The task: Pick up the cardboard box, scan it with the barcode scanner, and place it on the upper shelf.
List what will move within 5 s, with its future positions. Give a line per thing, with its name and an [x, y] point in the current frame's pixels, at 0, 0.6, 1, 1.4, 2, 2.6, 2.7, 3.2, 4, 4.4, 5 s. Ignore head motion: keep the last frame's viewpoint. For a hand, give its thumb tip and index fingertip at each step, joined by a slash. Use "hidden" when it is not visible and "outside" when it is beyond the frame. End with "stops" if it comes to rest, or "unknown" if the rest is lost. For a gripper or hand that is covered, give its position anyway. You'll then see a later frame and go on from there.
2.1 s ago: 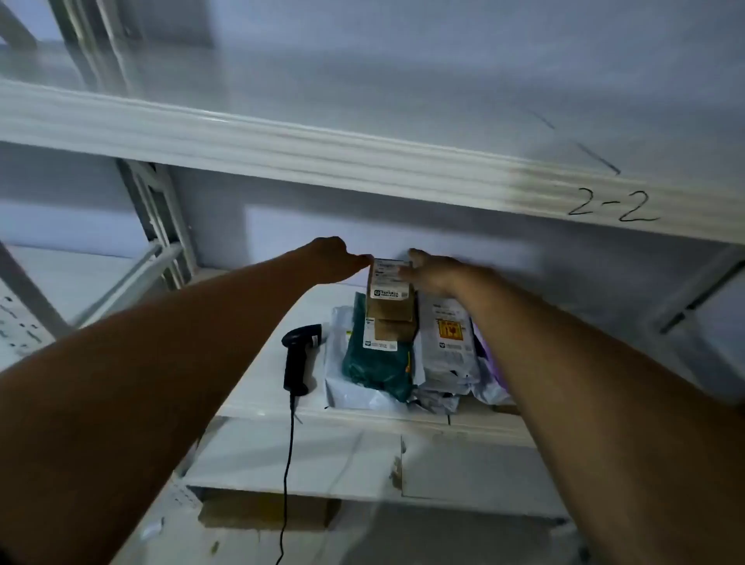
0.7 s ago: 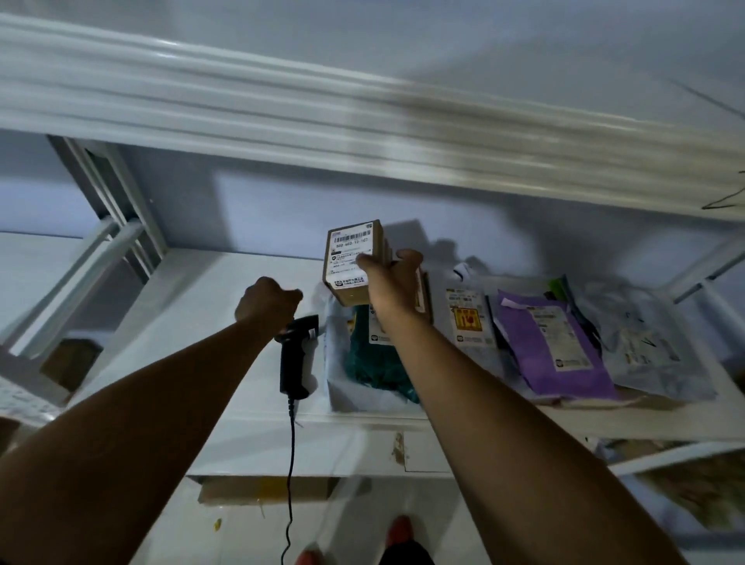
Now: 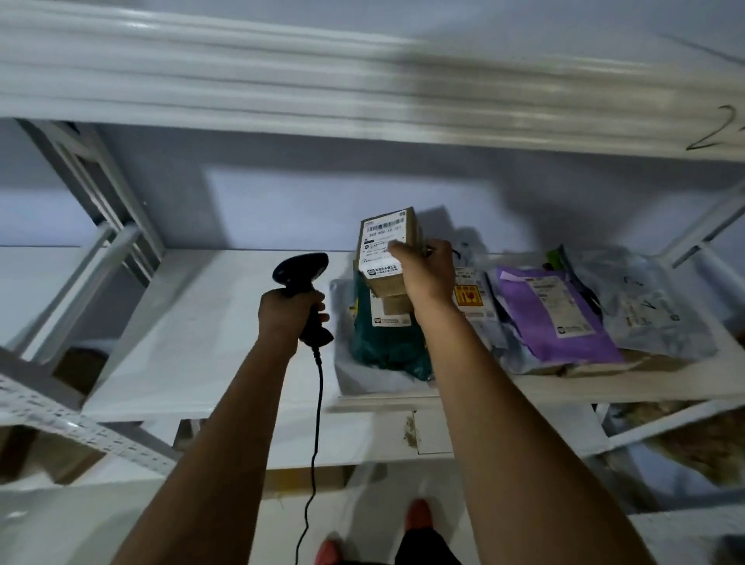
cardboard box with white label: [388, 250] [386, 284] [386, 292] [386, 293] [382, 290] [363, 292] [369, 289] [418, 300] [545, 52] outside outside
black barcode scanner: [304, 297] [310, 293] [321, 288] [324, 288] [291, 296] [301, 328] stops
left hand: [318, 303]/[315, 303] [316, 263]/[328, 286] [330, 250]/[341, 283] [331, 250]/[344, 284] [304, 282]/[305, 290] [306, 326]/[296, 333] [304, 326]/[290, 335] [395, 304]/[381, 273] [410, 113]/outside unknown
right hand: [389, 243]/[415, 244] [383, 299]/[401, 286] [378, 303]/[410, 294] [378, 300]/[409, 294] [380, 300]/[407, 288] [372, 297]/[378, 287] [379, 296]/[385, 286] [435, 310]/[430, 287] [644, 104]/[587, 66] outside outside

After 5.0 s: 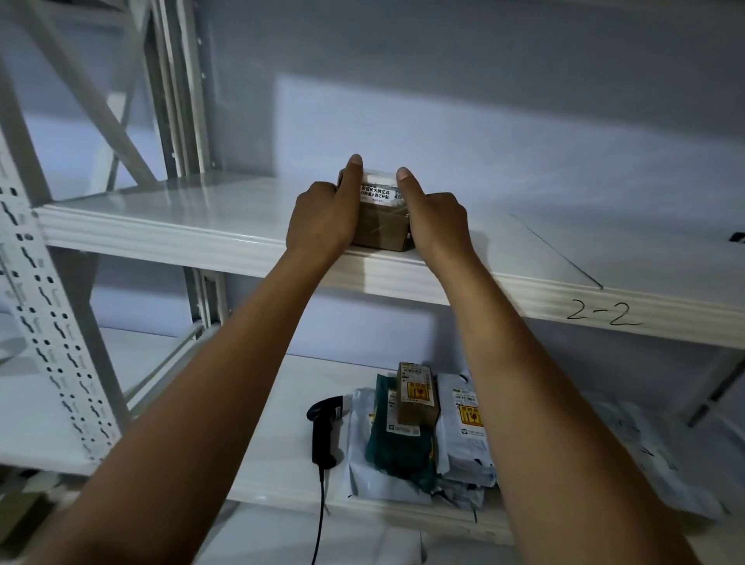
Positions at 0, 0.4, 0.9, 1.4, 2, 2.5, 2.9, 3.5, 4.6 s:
cardboard box with yellow fragile sticker: [417, 394] [417, 394] [417, 394] [417, 394] [417, 394] [415, 390] [414, 390] [393, 385] [384, 402]
black barcode scanner: [324, 430] [324, 430] [324, 430] [324, 430] [324, 430] [324, 430] [324, 430] [324, 430] [335, 384]
left hand: [352, 158]/[355, 211] [349, 166]/[351, 215] [342, 156]/[346, 220] [330, 199]/[322, 223] [379, 375]/[359, 358] [406, 403]/[404, 413] [408, 389]/[409, 398] [367, 402]/[373, 396] [345, 383]/[342, 387]
right hand: [404, 170]/[413, 227] [403, 170]/[414, 228] [410, 172]/[410, 210] [418, 204]/[424, 219] [452, 373]/[438, 376] [427, 390]/[424, 393] [424, 397]/[433, 398] [396, 395]/[404, 402] [379, 419]/[393, 419]

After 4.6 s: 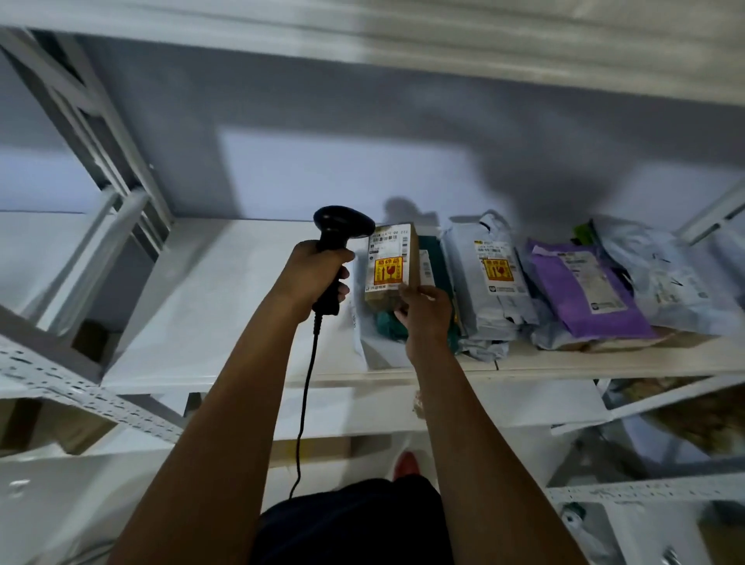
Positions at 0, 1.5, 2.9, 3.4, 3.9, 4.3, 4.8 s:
cardboard box with yellow fragile sticker: [391, 266] [389, 268] [396, 266] [451, 242] [573, 281] outside outside
black barcode scanner: [334, 256] [333, 249] [315, 314] stops
left hand: [350, 255]/[348, 260] [349, 245]/[347, 251] [328, 312]/[302, 306] [431, 269]/[433, 237] [541, 340]/[535, 276] outside/[711, 193] unknown
right hand: [394, 289]/[409, 285] [394, 291]/[409, 290] [406, 293]/[420, 288] [466, 280]/[473, 264] [571, 336]/[590, 308] outside outside

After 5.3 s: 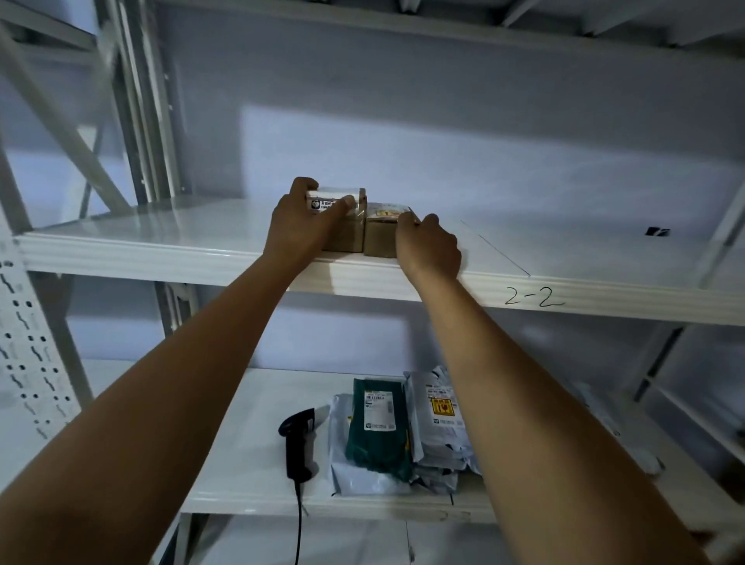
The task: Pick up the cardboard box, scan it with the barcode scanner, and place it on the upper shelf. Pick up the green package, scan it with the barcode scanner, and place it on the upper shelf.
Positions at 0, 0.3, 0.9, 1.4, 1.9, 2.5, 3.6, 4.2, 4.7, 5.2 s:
cardboard box with yellow fragile sticker: [388, 230] [389, 230] [394, 243] [394, 243] [394, 243] [394, 243] hidden hidden hidden hidden
black barcode scanner: [297, 444] [297, 444] [297, 444] [297, 444] [297, 444] [297, 444] [300, 442] [309, 443] [322, 384] [324, 382]
green package: [380, 426] [380, 426] [380, 426] [379, 420] [380, 420] [360, 398] [366, 387] [377, 415] stops
left hand: [349, 197]/[320, 188] [353, 205]/[309, 182] [344, 277]/[311, 249] [367, 431]/[354, 424] [373, 438]/[361, 448] [344, 438]/[340, 433] [322, 405]/[317, 415] [309, 457]/[304, 450] [328, 368]/[330, 382] [335, 373]/[332, 378]
right hand: [415, 213]/[420, 230] [410, 213]/[420, 236] [421, 293]/[421, 274] [387, 429]/[387, 427] [388, 449]/[396, 437] [378, 436]/[380, 434] [365, 412]/[369, 411] [372, 431]/[388, 436] [372, 431]/[385, 445] [375, 437]/[384, 438]

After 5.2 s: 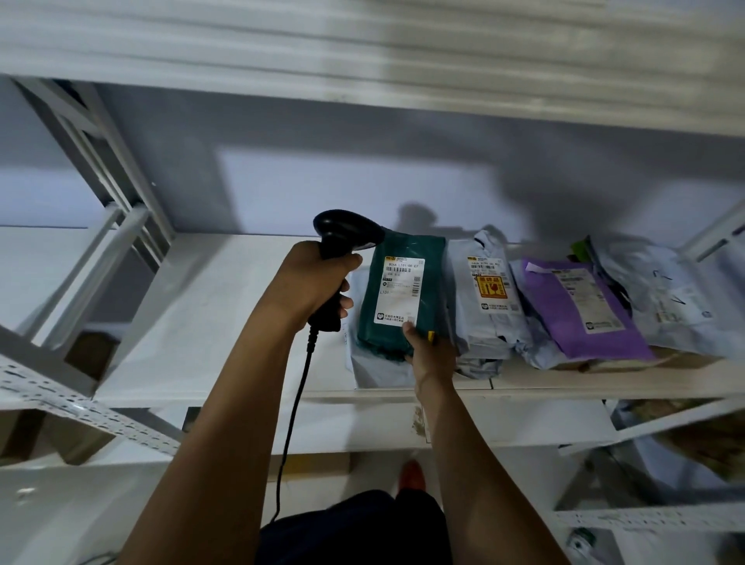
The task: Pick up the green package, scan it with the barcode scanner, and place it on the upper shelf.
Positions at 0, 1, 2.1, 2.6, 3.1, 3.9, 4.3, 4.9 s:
black barcode scanner: [336, 267] [354, 280] [357, 283] [344, 285] [313, 305] [297, 333] [300, 328] [293, 338]
green package: [402, 295] [402, 292] [402, 292] [402, 292] [402, 292] [400, 293] [402, 293] [482, 295]
left hand: [355, 259]/[351, 266] [364, 280]/[359, 289] [368, 283]/[362, 293] [358, 280]/[354, 286] [324, 312]/[316, 308] [300, 330]/[296, 342] [306, 319]/[299, 303] [452, 347]/[428, 331]
right hand: [405, 326]/[416, 325] [403, 327]/[414, 327] [399, 326]/[412, 327] [401, 328]/[414, 327] [402, 331]/[411, 329] [403, 323]/[415, 322] [403, 324]/[416, 330] [481, 357]/[489, 350]

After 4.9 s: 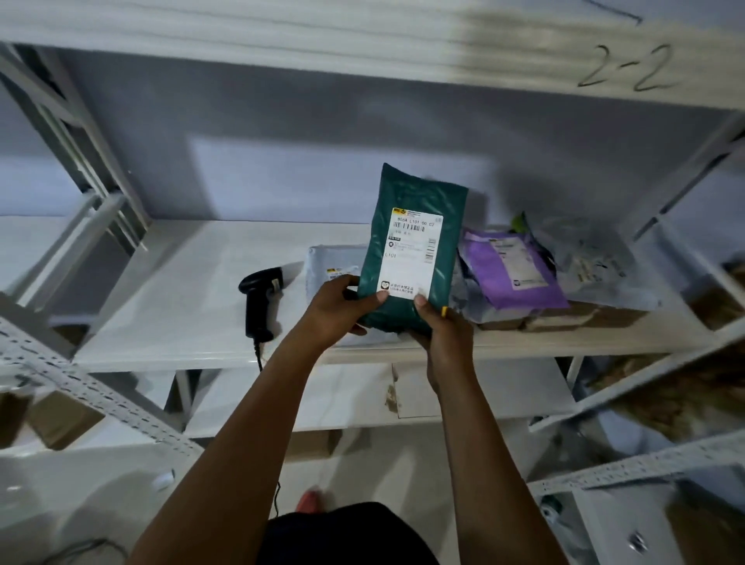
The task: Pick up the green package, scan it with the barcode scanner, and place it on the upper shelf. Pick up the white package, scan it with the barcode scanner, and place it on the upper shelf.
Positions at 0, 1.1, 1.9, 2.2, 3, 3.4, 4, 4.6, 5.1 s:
green package: [411, 249] [627, 103] outside outside outside outside outside outside hidden
left hand: [386, 293]/[371, 285] [490, 277]/[457, 234] outside outside outside outside [294, 76]/[170, 45] [341, 304]/[318, 301] [331, 302]/[319, 301]
right hand: [412, 302]/[418, 296] [580, 286]/[573, 250] outside outside outside outside [510, 103]/[594, 93] [369, 282]/[382, 283] [360, 298]/[375, 292]

